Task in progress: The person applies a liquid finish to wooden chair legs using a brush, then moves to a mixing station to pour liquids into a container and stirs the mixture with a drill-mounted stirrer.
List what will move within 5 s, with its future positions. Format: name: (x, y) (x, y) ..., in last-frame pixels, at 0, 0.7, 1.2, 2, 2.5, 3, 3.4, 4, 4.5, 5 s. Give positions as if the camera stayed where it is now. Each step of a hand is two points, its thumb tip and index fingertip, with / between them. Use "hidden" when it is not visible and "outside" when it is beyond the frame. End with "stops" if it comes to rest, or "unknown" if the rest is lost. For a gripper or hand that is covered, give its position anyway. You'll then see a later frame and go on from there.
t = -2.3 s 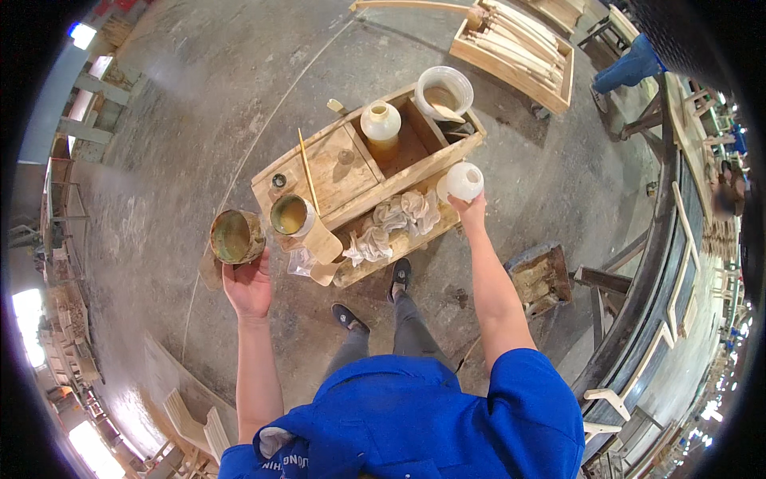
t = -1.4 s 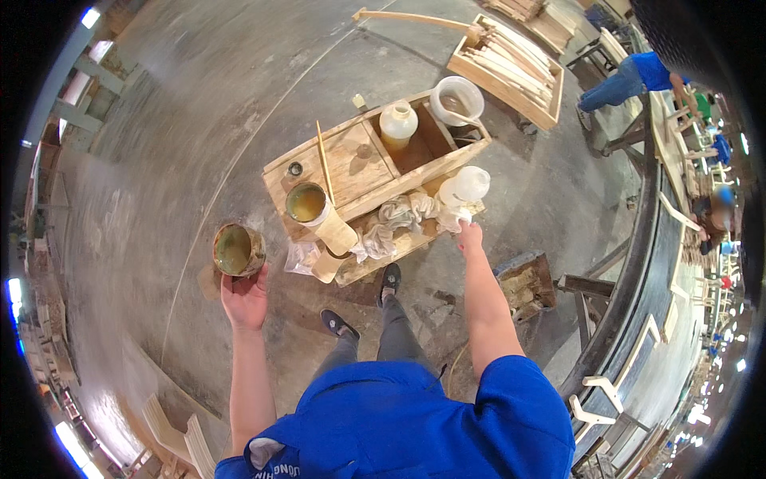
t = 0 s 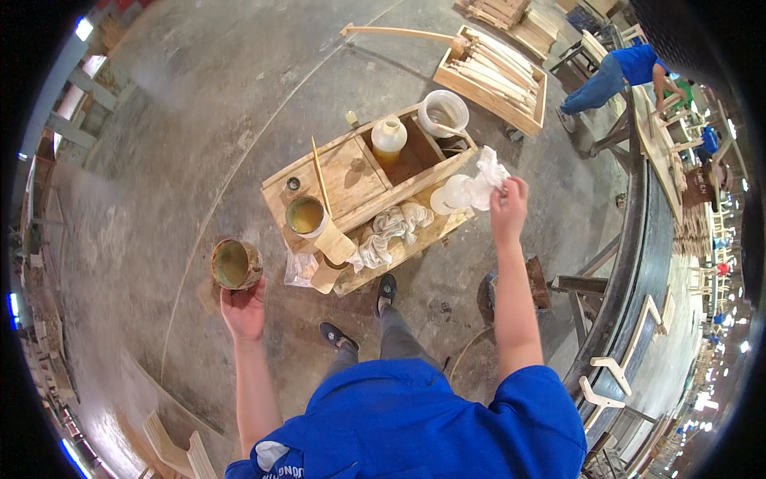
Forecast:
stained mixing cup with wooden handle: (236, 265) (265, 242) (286, 228) (195, 244) (226, 212) (334, 168) (345, 190) (347, 210) (344, 216) (347, 223)
thin white crumpled wrap: (487, 176) (467, 179) (483, 162) hidden hidden hidden hidden hidden hidden hidden
plastic bottle of amber liquid: (388, 139) (388, 139) (388, 139) (395, 134) (566, 69) (518, 67) (437, 90) (399, 164) (378, 183) (364, 207)
left hand: (224, 282)/(233, 264) (253, 266)/(264, 245) (268, 247)/(283, 227) (181, 261)/(192, 241) (208, 236)/(222, 214) (295, 183)/(320, 167) (305, 205)/(330, 185) (304, 222)/(333, 204) (303, 224)/(334, 211) (304, 231)/(333, 217)
right hand: (492, 193)/(497, 184) (464, 186)/(467, 175) (488, 165)/(490, 157) (382, 141)/(417, 121) (527, 73)/(560, 53) (558, 89)/(503, 4) (545, 102)/(434, 20) (576, 196)/(456, 48) (568, 221)/(467, 62) (566, 159)/(442, 55)

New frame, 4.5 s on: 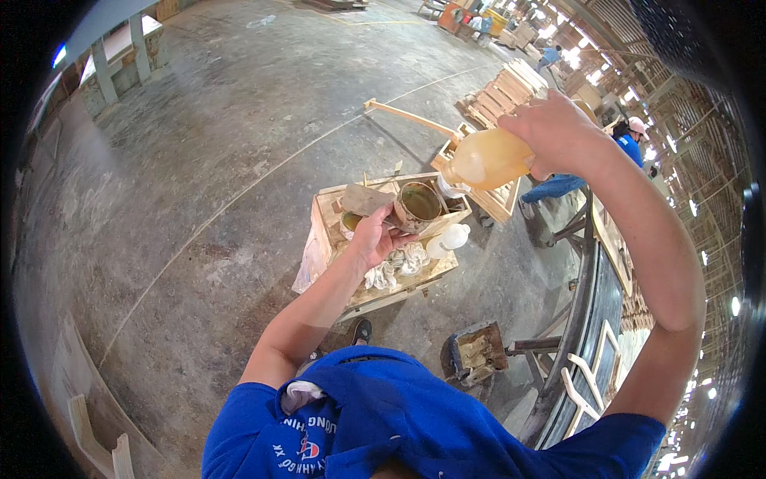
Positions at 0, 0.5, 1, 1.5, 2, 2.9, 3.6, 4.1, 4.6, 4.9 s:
stained mixing cup with wooden handle: (416, 206) (419, 209) (422, 213) (428, 216) (433, 219) (425, 233) (430, 250) (406, 234) (296, 262) (293, 273)
plastic bottle of amber liquid: (503, 153) (506, 153) (505, 158) (509, 166) (513, 174) (511, 250) (483, 275) (473, 246) (427, 187) (418, 193)
left hand: (389, 205)/(407, 204) (391, 208)/(408, 207) (394, 211)/(410, 209) (399, 213)/(416, 212) (405, 215)/(422, 214) (400, 227)/(416, 229) (410, 238)/(424, 244) (386, 225)/(401, 227) (279, 268)/(292, 255) (278, 283)/(288, 270)
right hand: (541, 172)/(521, 135) (539, 154)/(522, 132) (541, 162)/(518, 134) (548, 173)/(522, 144) (546, 175)/(533, 158) (516, 253)/(503, 244) (505, 280)/(461, 292) (475, 265)/(459, 240) (413, 195)/(428, 181) (414, 211)/(419, 200)

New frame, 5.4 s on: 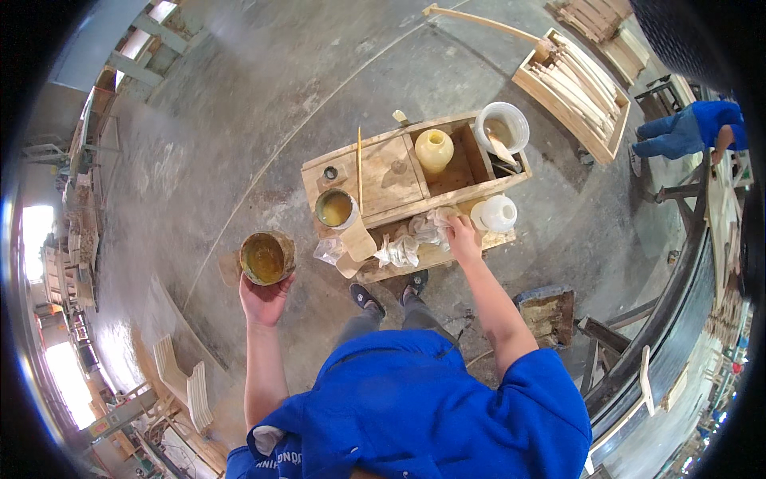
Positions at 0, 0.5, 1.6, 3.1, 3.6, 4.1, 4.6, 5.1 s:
stained mixing cup with wooden handle: (266, 257) (281, 226) (264, 209) (561, 303) (537, 304) (555, 299) (570, 310) (547, 310)
white rag: (444, 220) (459, 117) (482, 163) hidden hidden hidden hidden hidden
pneumatic drill with stirrer: hidden hidden hidden (529, 345) (535, 354) (579, 360) (571, 353) (566, 380)
left hand: (246, 265)/(264, 248) (258, 238)/(276, 223) (242, 210)/(265, 201) (565, 289)/(565, 297) (542, 294)/(541, 301) (554, 290)/(555, 295) (569, 299)/(571, 306) (552, 296)/(554, 300)
right hand: (452, 228)/(453, 213) (460, 133)/(466, 121) (475, 169)/(482, 167) (501, 339)/(497, 337) (511, 361)/(511, 363) (582, 353)/(586, 356) (575, 347)/(580, 349) (556, 397)/(575, 380)

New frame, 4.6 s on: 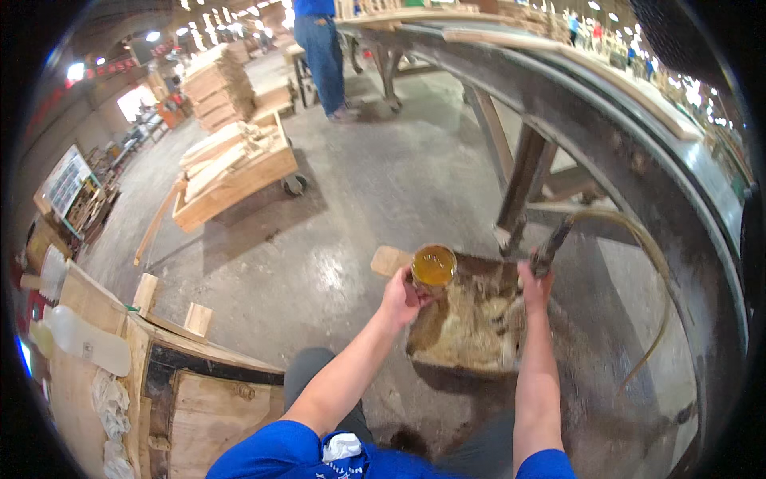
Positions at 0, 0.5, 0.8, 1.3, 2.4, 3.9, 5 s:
stained mixing cup with wooden handle: (433, 268) (440, 311) (434, 306) (442, 318) (449, 331) stops
pneumatic drill with stirrer: (536, 269) (579, 312) (558, 315) (537, 294) (537, 296) (549, 291) (545, 287)
left hand: (408, 267)/(427, 263) (414, 297)/(428, 292) (411, 294)/(425, 290) (427, 302)/(434, 300) (436, 312)/(445, 312) stops
right hand: (524, 261)/(532, 249) (619, 351)/(586, 275) (598, 354)/(557, 281) (549, 311)/(521, 276) (556, 306)/(519, 281) (573, 292)/(534, 280) (565, 290)/(530, 280)

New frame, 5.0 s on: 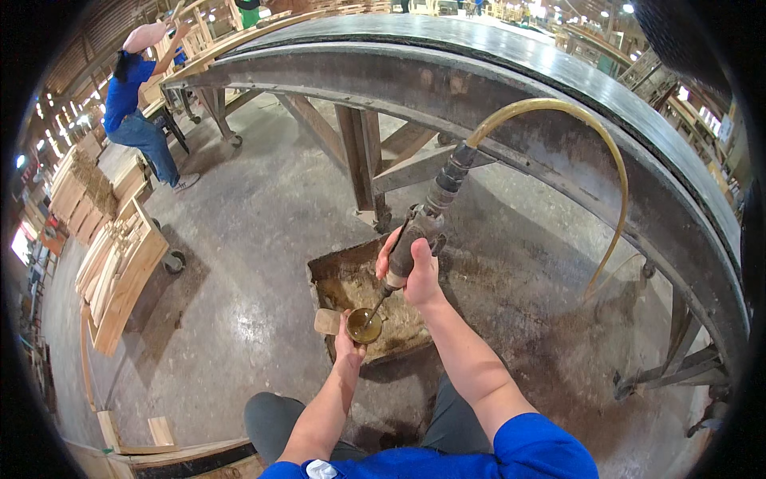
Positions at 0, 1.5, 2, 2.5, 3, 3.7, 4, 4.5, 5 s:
stained mixing cup with wooden handle: (364, 326) (378, 330) (387, 330) (384, 330) (383, 328) (376, 326) stops
pneumatic drill with stirrer: (409, 248) (401, 252) (390, 267) (393, 263) (401, 257) (406, 256) (408, 257) (410, 256) (402, 259)
left hand: (342, 314)/(351, 308) (357, 315)/(366, 313) (362, 316)/(372, 314) (361, 316)/(372, 314) (358, 316)/(369, 312) (350, 315)/(361, 308) stops
right hand: (423, 242)/(391, 248) (411, 246)/(382, 255) (396, 268)/(376, 263) (406, 259)/(380, 260) (418, 249)/(386, 256) (431, 248)/(391, 252) (441, 248)/(393, 251) (444, 249)/(395, 249) (429, 254)/(386, 253)

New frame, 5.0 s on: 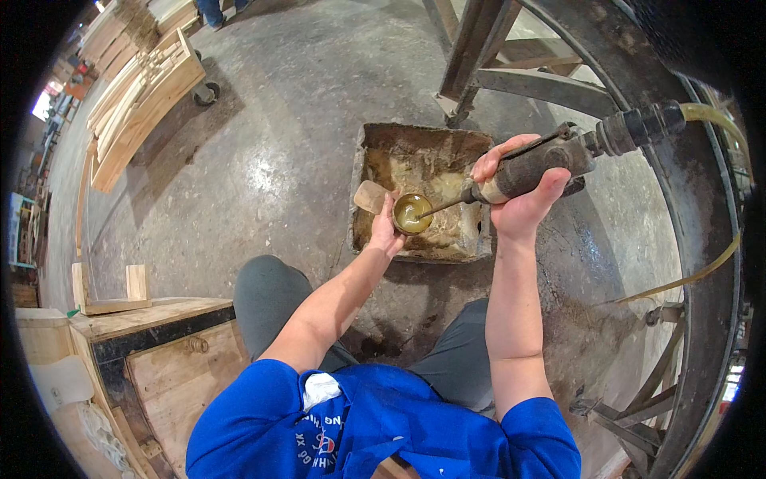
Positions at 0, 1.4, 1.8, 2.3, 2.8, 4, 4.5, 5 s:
pneumatic drill with stirrer: (530, 166) (532, 169) (531, 168) (532, 167) (532, 168) (532, 168) (534, 172) (537, 187)
right hand: (574, 181)/(506, 150) (578, 183)/(512, 153) (579, 181)/(512, 153) (579, 183)/(510, 154) (581, 186)/(513, 154) (581, 182)/(512, 154) (582, 189)/(511, 155) (591, 215)/(515, 159)

